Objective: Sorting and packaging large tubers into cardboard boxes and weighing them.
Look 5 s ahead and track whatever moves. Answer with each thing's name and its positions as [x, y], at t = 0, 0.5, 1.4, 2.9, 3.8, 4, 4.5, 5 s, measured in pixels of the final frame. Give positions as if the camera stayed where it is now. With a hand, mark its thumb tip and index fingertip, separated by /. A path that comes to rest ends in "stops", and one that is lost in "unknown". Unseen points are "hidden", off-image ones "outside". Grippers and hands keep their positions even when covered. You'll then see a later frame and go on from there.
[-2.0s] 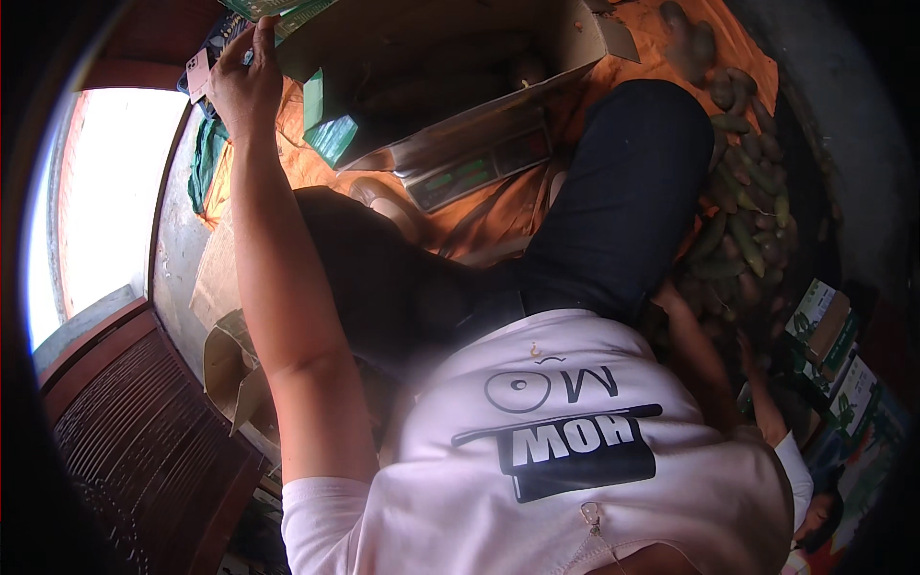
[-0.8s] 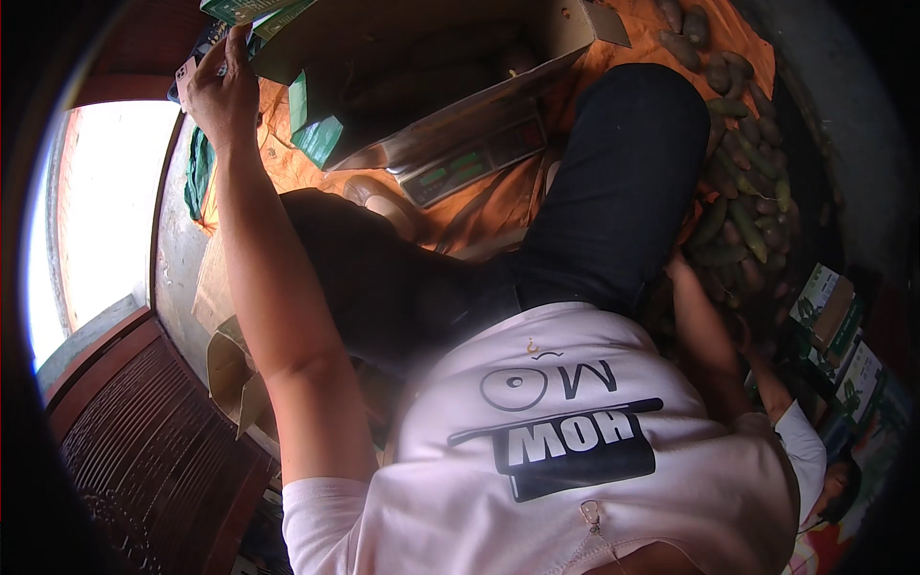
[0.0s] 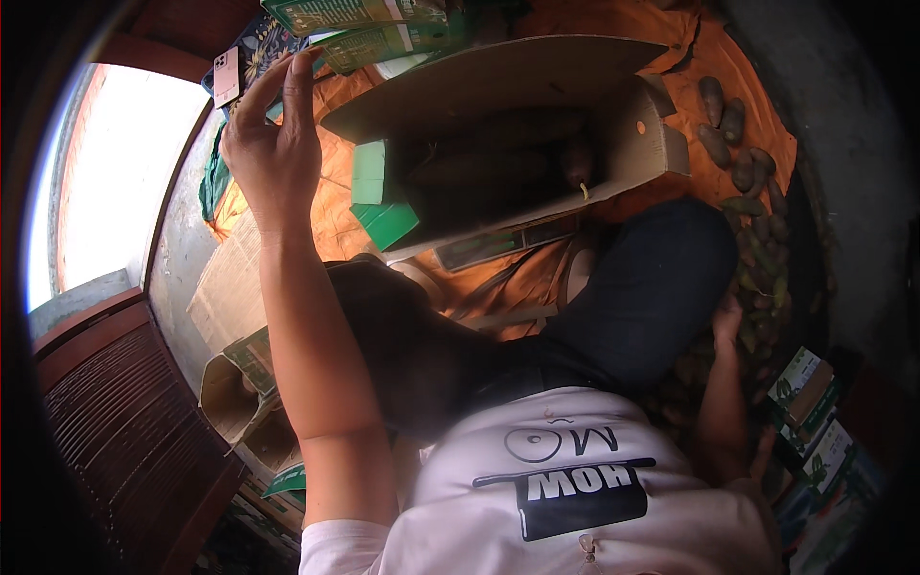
open green cardboard box with tall flap: [503, 155] [503, 155] [487, 156] [199, 327] stops
green and white cardboard box with open lid: [292, 489] [292, 489] [292, 489] [292, 489] [339, 474] [338, 483] [366, 500] [365, 508]
left hand: [307, 59]/[305, 52] [377, 106]/[366, 77] [369, 96]/[378, 100] [215, 450]/[205, 446] [351, 513]/[355, 517] [360, 522]/[362, 526] [381, 540]/[383, 540] [381, 544]/[383, 540]
right hand: [725, 295]/[726, 285] [635, 195]/[627, 152] [633, 164]/[635, 164] [387, 255]/[372, 251] [426, 233]/[407, 213] [219, 260]/[185, 233] [117, 373]/[81, 336] [102, 325]/[64, 279]

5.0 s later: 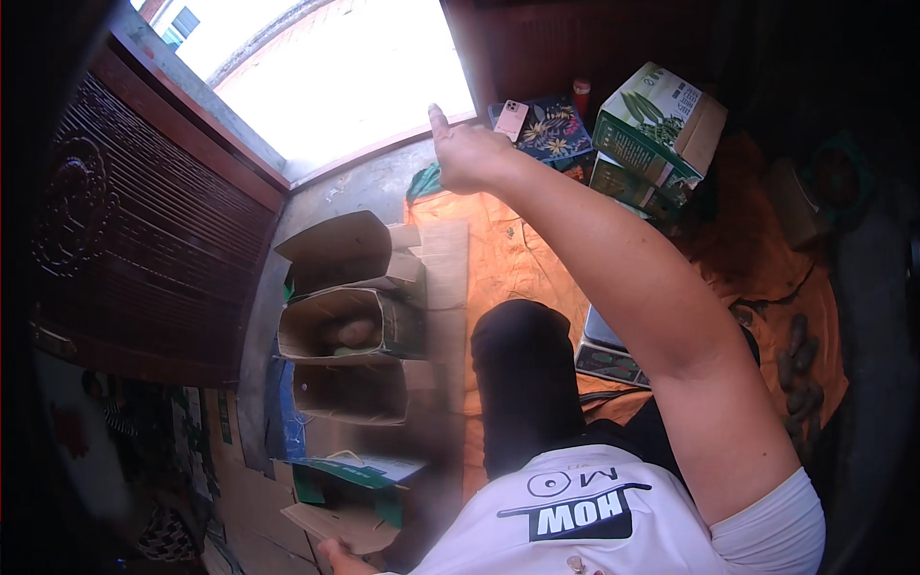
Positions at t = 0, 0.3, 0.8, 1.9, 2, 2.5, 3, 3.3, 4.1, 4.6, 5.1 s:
green and white cardboard box with open lid: [349, 499] [356, 503] [356, 501] [361, 501] [362, 500] [367, 487] stops
open green cardboard box of tubers: [359, 391] [359, 391] [359, 391] [359, 391] [359, 391] [359, 391] [359, 391] [365, 390] [364, 425] [386, 439] [386, 439]
left hand: [332, 536]/[335, 534] [340, 546]/[340, 546] [351, 538]/[345, 540] [356, 548]/[354, 548] [357, 548]/[355, 548] [332, 505]/[297, 495] [314, 463]/[328, 433] [347, 427]/[357, 417] [348, 466]/[355, 461] [300, 400]/[303, 378] [340, 373]/[344, 371]
right hand: [462, 166]/[443, 105] [523, 160]/[510, 105] [591, 298]/[588, 261] [528, 165]/[523, 113] [527, 161]/[522, 107] [578, 251]/[573, 209] [625, 358]/[627, 334] [621, 378]/[623, 356] [622, 383]/[621, 366] stops

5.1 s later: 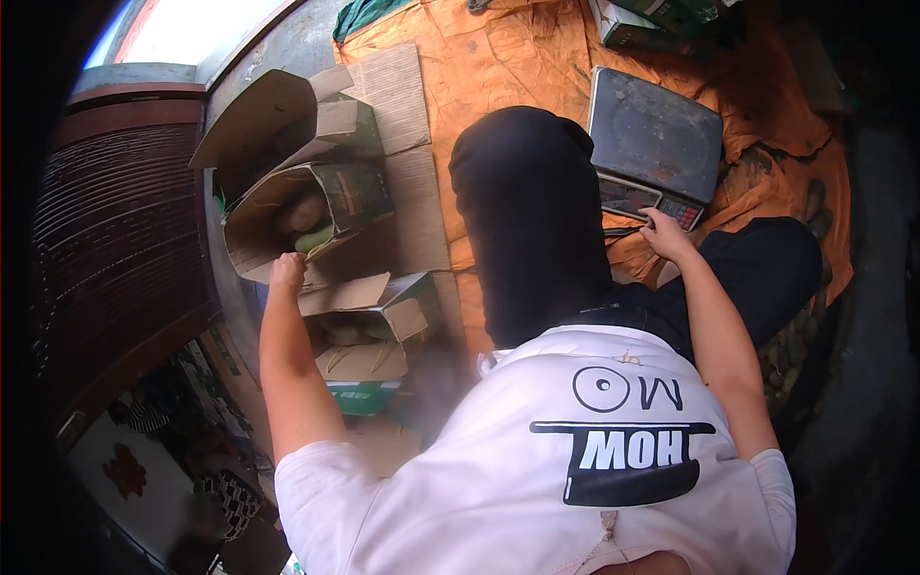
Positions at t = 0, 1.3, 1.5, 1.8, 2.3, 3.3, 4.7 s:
open green cardboard box with tall flap: [280, 132] [291, 139] [290, 144] [304, 195] [327, 173] hidden hidden
open green cardboard box with brown and green tubers: [305, 216] [336, 259] [336, 259] [336, 259] [336, 259] hidden hidden
printed cardboard box with yellow string handles: outside outside outside outside outside outside [690, 114]
left hand: [300, 268]/[304, 263] [286, 184]/[284, 182] [285, 206]/[277, 205] [290, 243]/[295, 230] [328, 135]/[326, 127] outside [643, 29]/[644, 32]
right hand: [642, 227]/[641, 208] [650, 242]/[650, 225] [649, 242]/[649, 223] [646, 237]/[646, 216] [647, 203]/[643, 179] [808, 173]/[814, 148] [832, 194]/[805, 188]

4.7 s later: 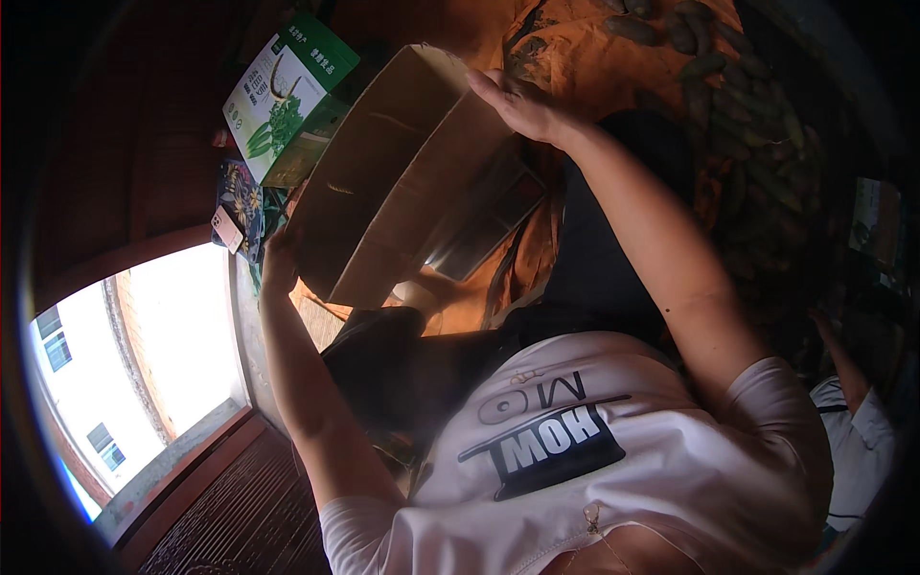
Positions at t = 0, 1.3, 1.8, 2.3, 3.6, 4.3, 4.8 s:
large dark reddish tuber: hidden hidden hidden hidden [700, 167] [705, 196] [729, 68]
left hand: [304, 224]/[310, 217] [264, 269]/[256, 253] [303, 304]/[297, 289] [248, 317]/[241, 298] [265, 305]/[256, 296] [264, 288]/[258, 276] [266, 231]/[257, 213]
right hand: [472, 73]/[482, 94] [501, 83]/[507, 80] [730, 80]/[731, 79] [664, 252]/[666, 249] [680, 148]/[709, 153] [688, 219]/[708, 212] [725, 81]/[744, 51]

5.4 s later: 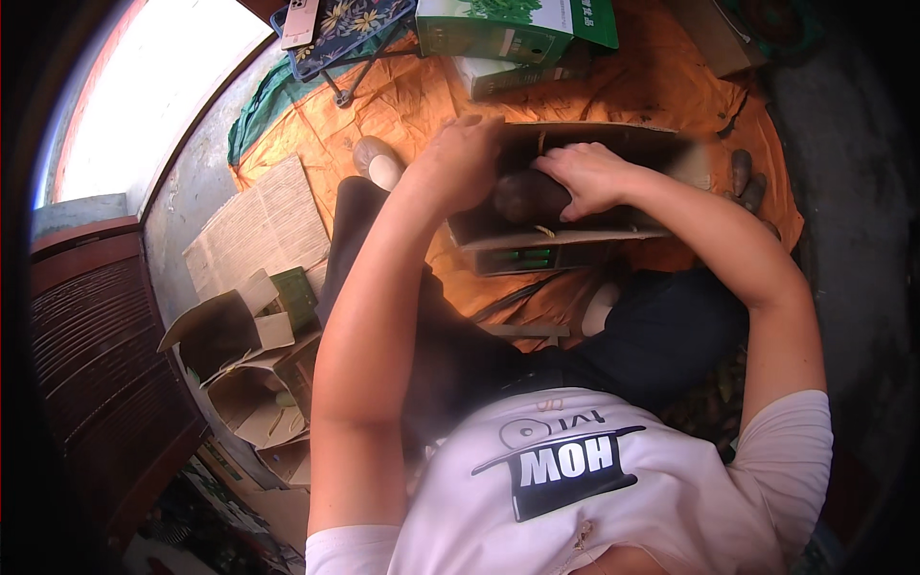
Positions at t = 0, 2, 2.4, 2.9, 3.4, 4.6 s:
printed cardboard box with yellow string handles: [575, 184] [570, 213] stops
green and white radish carton: hidden [709, 498] [709, 498] [709, 498] [766, 268] outside
left hand: [492, 148]/[498, 122] [369, 121]/[375, 92] [385, 117]/[390, 91] [390, 110]/[391, 84] [397, 97]/[404, 65] [416, 202]/[414, 186]
right hand: [573, 213]/[544, 167] [641, 333]/[637, 330] [633, 340]/[630, 338] [727, 351]/[720, 358] [795, 319]/[795, 318] [649, 28]/[656, 23]

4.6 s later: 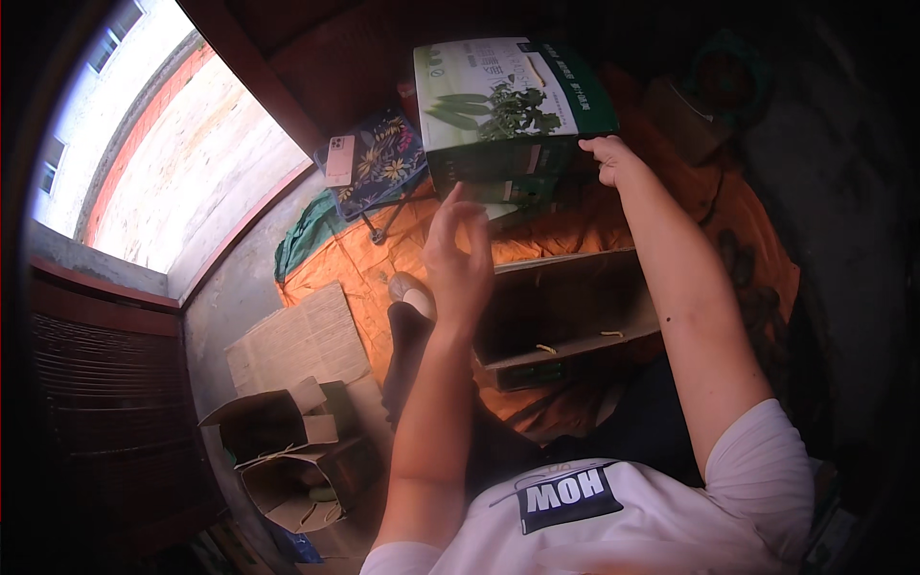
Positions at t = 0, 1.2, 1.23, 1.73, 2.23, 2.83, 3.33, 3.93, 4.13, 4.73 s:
printed cardboard box with yellow string handles: [561, 309] [561, 309] [561, 309] [561, 309] [561, 309] [561, 309] [569, 274] [565, 271] [565, 270] [608, 257]
green and white radish carton: [506, 108] [539, 137] stops
large round brown tuber: hidden hidden hidden hidden hidden hidden [739, 238] [577, 289] [582, 296] [582, 296]
left hand: [473, 218]/[471, 211] [747, 363]/[782, 336] [747, 361]/[780, 335] [764, 363]/[793, 335] [767, 375]/[796, 344] [687, 255]/[677, 226] [591, 314]/[576, 299] [575, 313]/[571, 311] [566, 308]/[567, 309] [579, 255]/[583, 236]
right hand: [579, 135]/[585, 132] [649, 445]/[653, 452] [652, 444]/[657, 452] [642, 469]/[649, 478] [630, 453]/[637, 455] [689, 399]/[691, 396] [734, 253]/[751, 219] [597, 295]/[573, 284] [588, 274]/[569, 260] [720, 341]/[719, 344]

